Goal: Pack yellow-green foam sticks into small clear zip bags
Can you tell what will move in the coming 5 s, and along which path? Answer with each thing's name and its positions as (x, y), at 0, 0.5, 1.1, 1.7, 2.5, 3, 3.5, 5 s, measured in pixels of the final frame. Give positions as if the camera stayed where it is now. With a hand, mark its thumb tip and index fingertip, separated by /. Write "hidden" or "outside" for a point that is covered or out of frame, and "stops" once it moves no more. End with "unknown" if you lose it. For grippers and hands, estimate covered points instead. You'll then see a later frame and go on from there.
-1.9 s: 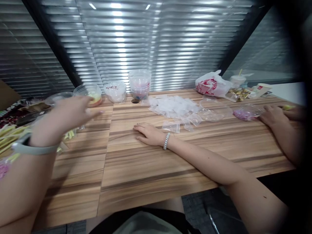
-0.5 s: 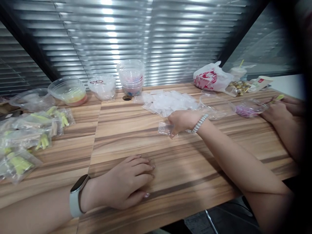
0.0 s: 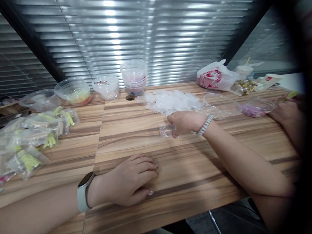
small clear zip bag: (167, 131) (156, 135) (137, 145) (135, 143) (134, 144) (135, 141) stops
left hand: (150, 192)/(161, 179) (146, 178)/(153, 149) (140, 154)/(141, 131) (140, 153)/(138, 134) (139, 149)/(138, 138) (138, 149)/(138, 131) stops
right hand: (176, 136)/(174, 126) (163, 126)/(160, 127) (139, 140)/(138, 132) (142, 139)/(139, 129) (141, 142)/(137, 131) (141, 141)/(138, 131) (141, 140)/(137, 131) (141, 138)/(137, 131)

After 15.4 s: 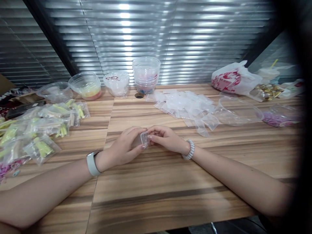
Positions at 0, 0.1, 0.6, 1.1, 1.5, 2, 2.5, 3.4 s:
small clear zip bag: (143, 140) (143, 140) (143, 139) (140, 138) (140, 139) (141, 138) (142, 138) (135, 129)
bunch of yellow-green foam sticks: hidden hidden (232, 113) (232, 113) (232, 113) (239, 95) (247, 75) (142, 116)
left hand: (144, 145)/(149, 132) (144, 145)/(149, 132) (144, 145)/(148, 132) (140, 143)/(144, 130) (140, 143)/(144, 130) (140, 144)/(144, 130) (142, 144)/(146, 130) (141, 136)/(137, 122)
right hand: (149, 138)/(145, 136) (149, 138)/(145, 136) (148, 137)/(145, 135) (164, 113)/(160, 114) (226, 92)/(230, 89) unknown

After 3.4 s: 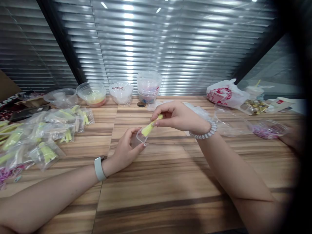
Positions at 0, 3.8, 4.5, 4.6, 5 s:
left hand: (145, 144)/(141, 130) (68, 101)/(60, 88) (157, 189)/(148, 185) stops
right hand: (154, 125)/(152, 122) (138, 138)/(136, 135) (136, 139)/(135, 138) (137, 139)/(136, 137) (179, 112)/(182, 108)

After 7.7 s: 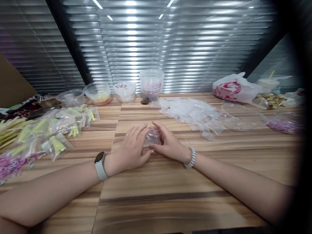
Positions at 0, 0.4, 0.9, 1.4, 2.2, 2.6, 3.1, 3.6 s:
small clear zip bag: (152, 137) (153, 137) (153, 137) (154, 137) (151, 140) (152, 143) (152, 145) (151, 146)
left hand: (150, 150)/(151, 129) (152, 146)/(152, 129) (154, 148)/(152, 129) (152, 145)/(151, 129) (155, 151)/(153, 131) (155, 153)/(154, 136) (153, 149)/(152, 142) (151, 147)/(152, 144)
right hand: (152, 145)/(152, 122) (152, 144)/(153, 121) (151, 145)/(155, 120) (152, 142)/(162, 134) (152, 154)/(144, 140) (150, 158)/(149, 150) (149, 162)/(148, 151) (149, 164)/(144, 150)

